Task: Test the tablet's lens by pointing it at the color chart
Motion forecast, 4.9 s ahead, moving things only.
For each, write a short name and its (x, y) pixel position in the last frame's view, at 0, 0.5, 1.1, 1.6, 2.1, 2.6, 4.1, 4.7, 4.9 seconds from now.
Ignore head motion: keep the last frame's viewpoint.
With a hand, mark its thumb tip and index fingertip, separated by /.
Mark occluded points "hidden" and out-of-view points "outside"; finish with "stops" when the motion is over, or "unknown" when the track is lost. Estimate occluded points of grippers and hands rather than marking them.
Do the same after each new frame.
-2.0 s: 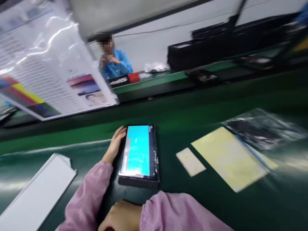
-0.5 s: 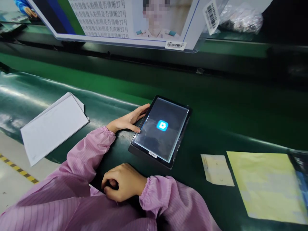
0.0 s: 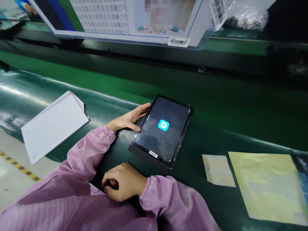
black tablet: (162, 130) (163, 130) (162, 130) (163, 135) (162, 135) (162, 134) (161, 132) (159, 137) (161, 135)
left hand: (140, 132)/(151, 104) (141, 130)/(151, 106) (147, 102)/(148, 93) (149, 95)/(153, 91) (145, 95)/(150, 76) (146, 97)/(150, 78) (145, 97)/(149, 80) (146, 103)/(147, 79) (146, 104)/(150, 77)
right hand: (106, 192)/(103, 187) (107, 192)/(104, 187) (102, 191)/(94, 179) (182, 143)/(200, 131) (184, 149)/(199, 131) (170, 157)/(198, 131) (157, 156)/(196, 134) (185, 138)/(187, 119) (186, 144)/(186, 122)

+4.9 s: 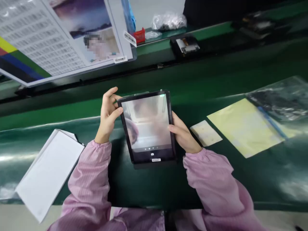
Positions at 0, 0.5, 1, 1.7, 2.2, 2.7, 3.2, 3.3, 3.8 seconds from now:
left hand: (123, 108)/(117, 88) (121, 110)/(116, 89) (120, 112)/(115, 90) (136, 132)/(125, 93) (132, 131)/(125, 97) (119, 128)/(124, 99) (139, 128)/(124, 92) (130, 130)/(123, 93) (122, 127)/(124, 96)
right hand: (166, 124)/(160, 109) (160, 130)/(155, 119) (158, 123)/(157, 122) (168, 119)/(154, 122) (166, 122)/(158, 122) (166, 122)/(159, 124) (166, 122)/(159, 123) (165, 123)/(158, 124) (163, 126)/(161, 127)

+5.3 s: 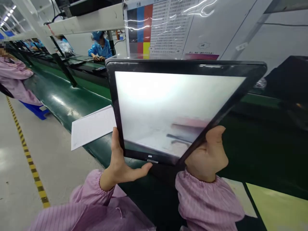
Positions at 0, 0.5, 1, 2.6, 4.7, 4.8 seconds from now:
black tablet: (171, 110) (183, 112) (187, 112) (167, 152) hidden (164, 157)
white foam block: (242, 195) (242, 195) (242, 195) hidden (220, 172) (213, 166)
left hand: (150, 160)/(114, 132) (152, 158)/(115, 134) (154, 166)/(113, 133) unknown
right hand: (218, 125)/(183, 133) (230, 126)/(194, 129) (232, 128)/(203, 131) (183, 164)/(201, 145) (202, 174)/(215, 167) (201, 172)/(213, 165)

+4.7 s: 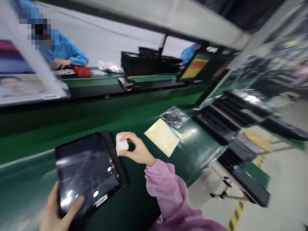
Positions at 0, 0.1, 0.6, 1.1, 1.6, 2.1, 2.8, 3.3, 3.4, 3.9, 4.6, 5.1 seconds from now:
black tablet: hidden (88, 171) (86, 166) (84, 165) (84, 165) (86, 165) (84, 165) stops
white foam block: (122, 144) (117, 144) (110, 144) (111, 144) (109, 144) (109, 144) (105, 146) (109, 141) (109, 141) (108, 143) (105, 146) (105, 145)
right hand: (117, 155)/(120, 142) (115, 154)/(118, 142) (110, 152)/(111, 141) (110, 151)/(110, 141) (105, 167)/(107, 137) (104, 168)/(107, 137) (92, 175)/(105, 137) (108, 148)/(111, 135) (108, 148)/(111, 135) (107, 149)/(107, 137) (104, 153)/(103, 141) (107, 149)/(106, 139)

